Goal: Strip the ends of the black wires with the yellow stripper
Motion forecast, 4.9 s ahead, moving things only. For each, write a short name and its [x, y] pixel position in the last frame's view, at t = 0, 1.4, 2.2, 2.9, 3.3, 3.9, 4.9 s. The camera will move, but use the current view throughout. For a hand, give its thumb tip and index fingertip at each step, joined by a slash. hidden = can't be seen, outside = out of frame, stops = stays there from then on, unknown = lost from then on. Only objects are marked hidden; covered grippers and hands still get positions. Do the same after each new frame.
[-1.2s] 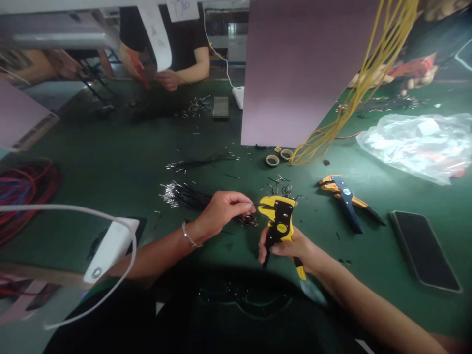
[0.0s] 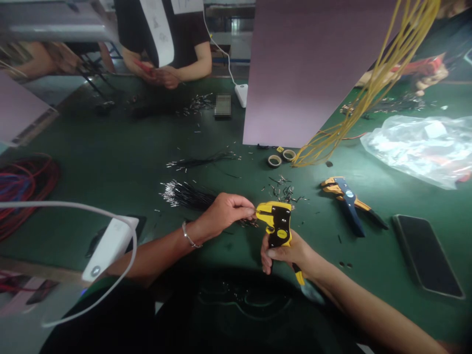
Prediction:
right hand: [268, 255]/[268, 251] [265, 250]/[269, 249] [262, 248]/[267, 249] [260, 250]/[265, 248] [261, 247]/[267, 247] [262, 251]/[268, 251] [261, 246]/[266, 247]

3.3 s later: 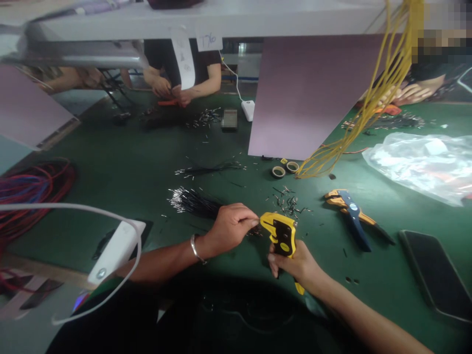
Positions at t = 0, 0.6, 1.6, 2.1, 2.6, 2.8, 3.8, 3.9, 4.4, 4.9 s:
yellow and black wire stripper: [283, 241] [284, 242] [282, 239] [282, 238] [280, 235] [279, 235] [291, 240] [296, 238] [291, 240] [291, 241]
thin black wire: [260, 220] [258, 221] [257, 220] [257, 220] [258, 221] [260, 223] [250, 205] [251, 206] [263, 216] [265, 220]
left hand: [258, 220]/[260, 226] [257, 221]/[259, 225] [257, 219]/[257, 228] [256, 220]/[256, 229] [257, 219]/[258, 227] [257, 220]/[259, 227] [249, 204]/[253, 208] [250, 205]/[254, 209] [260, 217]/[263, 220] [263, 222]/[266, 224]
right hand: [266, 256]/[271, 256] [267, 260]/[273, 261] [265, 255]/[271, 256] [265, 253]/[269, 254] [266, 252]/[269, 252] [265, 252]/[269, 252] [279, 254]/[279, 248] [280, 252]/[279, 246] [281, 266]/[272, 260] [279, 267]/[274, 263]

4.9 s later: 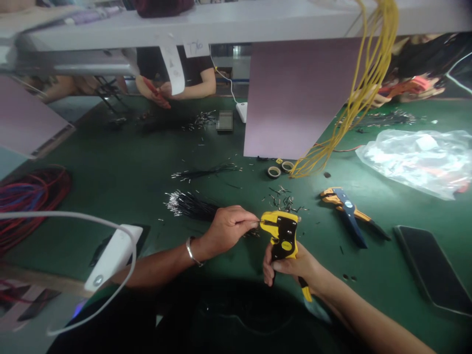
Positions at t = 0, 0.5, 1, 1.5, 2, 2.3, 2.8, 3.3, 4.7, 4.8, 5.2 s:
left hand: [257, 223]/[261, 225] [256, 222]/[259, 225] [255, 221]/[258, 223] [252, 221]/[257, 212] [256, 218]/[256, 223] stops
right hand: [274, 268]/[270, 263] [271, 266]/[270, 263] [269, 263]/[270, 261] [268, 258]/[270, 257] [267, 259]/[270, 259] [265, 259]/[270, 260] [264, 259]/[269, 260] [262, 258]/[269, 259] [266, 258]/[274, 264] stops

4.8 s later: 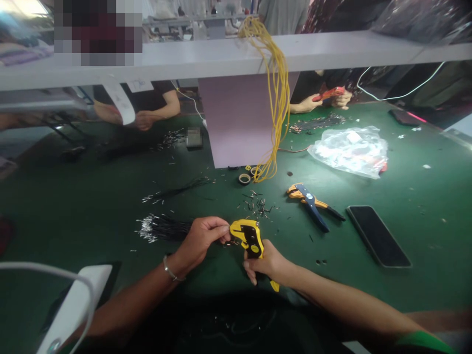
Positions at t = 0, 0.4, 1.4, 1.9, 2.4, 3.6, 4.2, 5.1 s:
yellow and black wire stripper: [253, 245] [253, 242] [255, 247] [256, 247] [253, 256] [239, 280] stops
thin black wire: [229, 229] [230, 227] [228, 231] [227, 231] [219, 221] [243, 244] [243, 252] [244, 252]
left hand: [230, 228]/[231, 233] [232, 227]/[232, 232] [230, 233]/[231, 234] [229, 232]/[229, 234] [217, 221]/[221, 224] [239, 245]/[246, 246] [238, 250]/[242, 251] [240, 249]/[244, 258]
right hand: [244, 265]/[252, 270] [244, 264]/[253, 268] [241, 268]/[248, 267] [243, 270]/[246, 269] [254, 272]/[250, 262] [249, 249]/[247, 246] [249, 255]/[248, 255] [247, 253]/[247, 254]

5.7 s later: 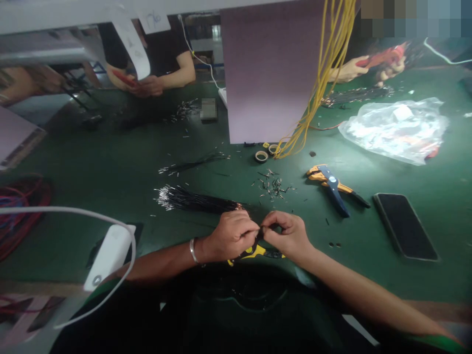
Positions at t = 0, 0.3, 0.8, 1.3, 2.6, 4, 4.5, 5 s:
thin black wire: [260, 228] [260, 222] [257, 223] [259, 228] [256, 225] [257, 229] [255, 214] [253, 205]
left hand: [254, 230]/[259, 238] [255, 224]/[256, 229] [255, 227]/[254, 235] [256, 230]/[251, 243] [253, 226]/[252, 236] [255, 232]/[255, 239] [252, 216]/[255, 221] [248, 213]/[253, 212]
right hand: [265, 229]/[265, 233] [266, 222]/[264, 227] [263, 228]/[257, 231] [264, 231]/[264, 235] [261, 226]/[256, 228] [263, 229]/[264, 232] [276, 203]/[276, 207] [274, 205]/[274, 205]

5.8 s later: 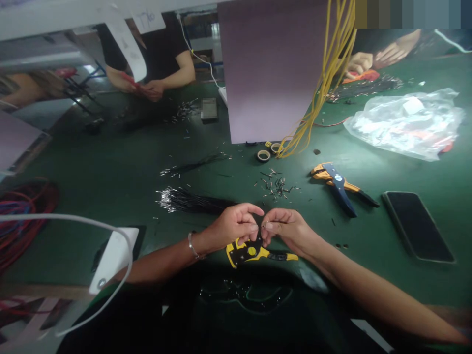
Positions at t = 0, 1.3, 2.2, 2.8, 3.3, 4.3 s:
yellow and black wire stripper: [252, 252] [252, 252] [252, 252] [252, 252] [251, 253] [270, 199]
thin black wire: [260, 223] [260, 227] [259, 229] [258, 225] [250, 213] [242, 205]
left hand: [259, 229]/[262, 216] [257, 231]/[260, 229] [258, 232]/[258, 231] [255, 230]/[255, 228] [248, 215]/[248, 215] [242, 207]/[243, 206]
right hand: [264, 226]/[264, 228] [263, 226]/[265, 230] [260, 223]/[266, 232] [271, 211]/[276, 225] [268, 266]/[253, 236] [290, 210]/[265, 210]

